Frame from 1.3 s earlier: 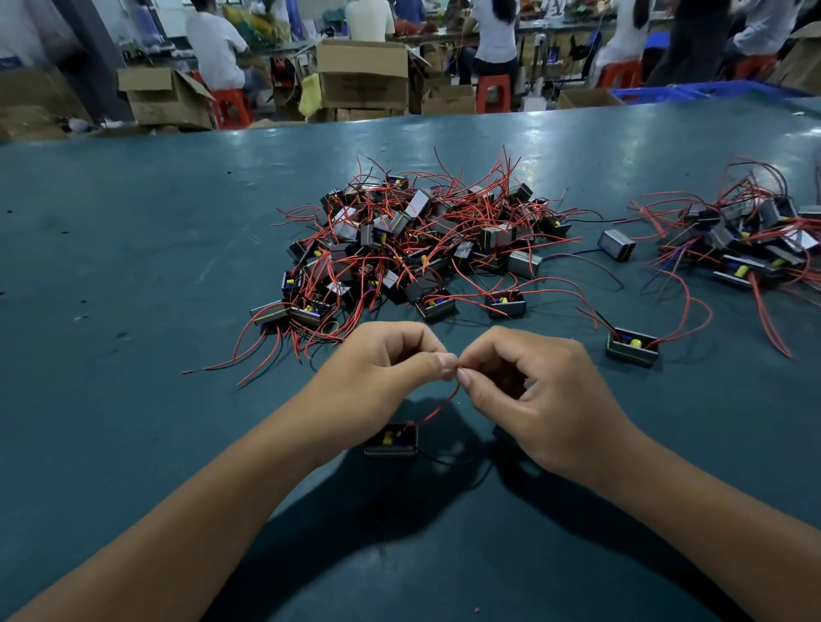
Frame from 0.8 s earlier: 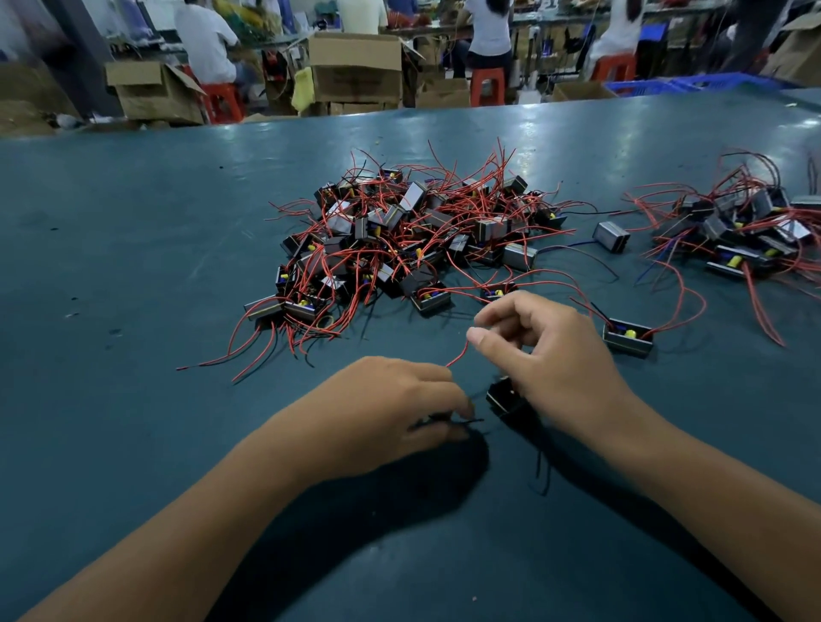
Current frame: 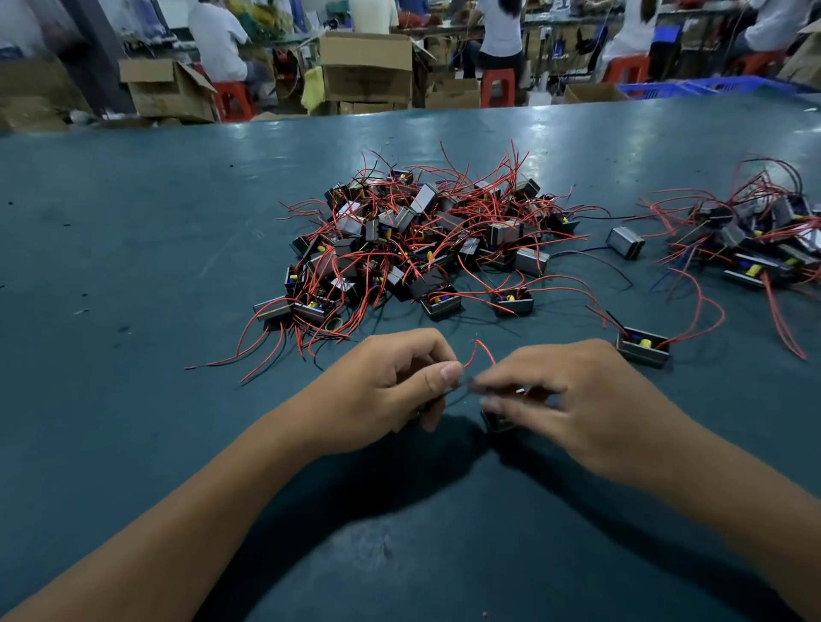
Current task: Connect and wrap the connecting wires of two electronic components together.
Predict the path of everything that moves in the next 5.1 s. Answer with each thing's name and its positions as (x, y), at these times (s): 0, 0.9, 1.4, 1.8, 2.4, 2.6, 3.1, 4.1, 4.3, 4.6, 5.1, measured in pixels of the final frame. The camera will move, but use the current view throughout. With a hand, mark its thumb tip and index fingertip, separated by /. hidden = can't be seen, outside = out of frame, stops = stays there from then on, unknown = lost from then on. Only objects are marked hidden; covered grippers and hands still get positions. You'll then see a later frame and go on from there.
left hand: (458, 366)/(450, 385) (463, 359)/(457, 375) (464, 358)/(453, 355) (465, 371)/(449, 359) (466, 377)/(451, 367) (456, 357)/(456, 356) (448, 358)/(467, 341) (460, 381)/(454, 402) (438, 354)/(448, 351) (452, 372)/(454, 367) (464, 378)/(436, 400)
right hand: (482, 400)/(470, 391) (475, 354)/(471, 359) (472, 354)/(462, 353) (466, 354)/(466, 356) (466, 357)/(469, 363) (466, 357)/(469, 364) (460, 372)/(463, 379) (466, 388)/(469, 396) (468, 377)/(477, 387) (462, 389)/(468, 398) (468, 386)/(466, 388)

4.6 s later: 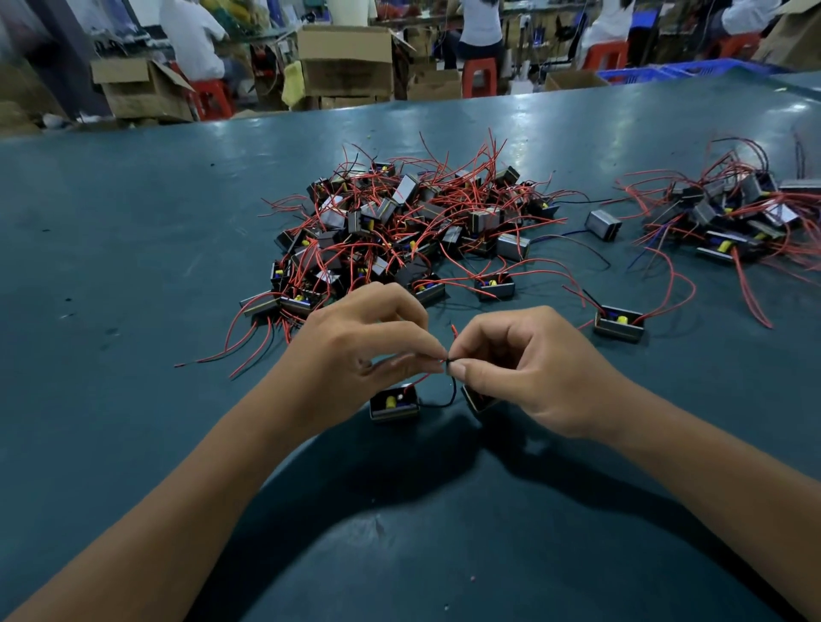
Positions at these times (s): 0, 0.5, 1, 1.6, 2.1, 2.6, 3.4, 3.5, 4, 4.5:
small black electronic module with red and black wires: (394, 404) (398, 405) (391, 402) (399, 407) (403, 402) (399, 402) (417, 402) hidden hidden hidden
small black electronic module with red and black wires: (478, 398) (475, 394) (472, 391) (476, 390) (480, 389) (485, 384) (493, 375) (490, 374) (492, 375) (490, 385)
left hand: (437, 353)/(440, 348) (449, 358)/(422, 380) (437, 356)/(437, 345) (450, 353)/(442, 366) (443, 341)/(441, 337) (446, 350)/(436, 371) (467, 368)/(458, 363) (462, 365)/(450, 369) (451, 382)/(434, 389) (445, 351)/(439, 353)
right hand: (448, 369)/(453, 377) (454, 365)/(451, 368) (448, 363)/(450, 369) (459, 355)/(459, 359) (455, 355)/(458, 364) (455, 360)/(458, 364) (463, 343)/(469, 351) (462, 344)/(465, 351) (467, 352)/(475, 358) (458, 338)/(464, 349)

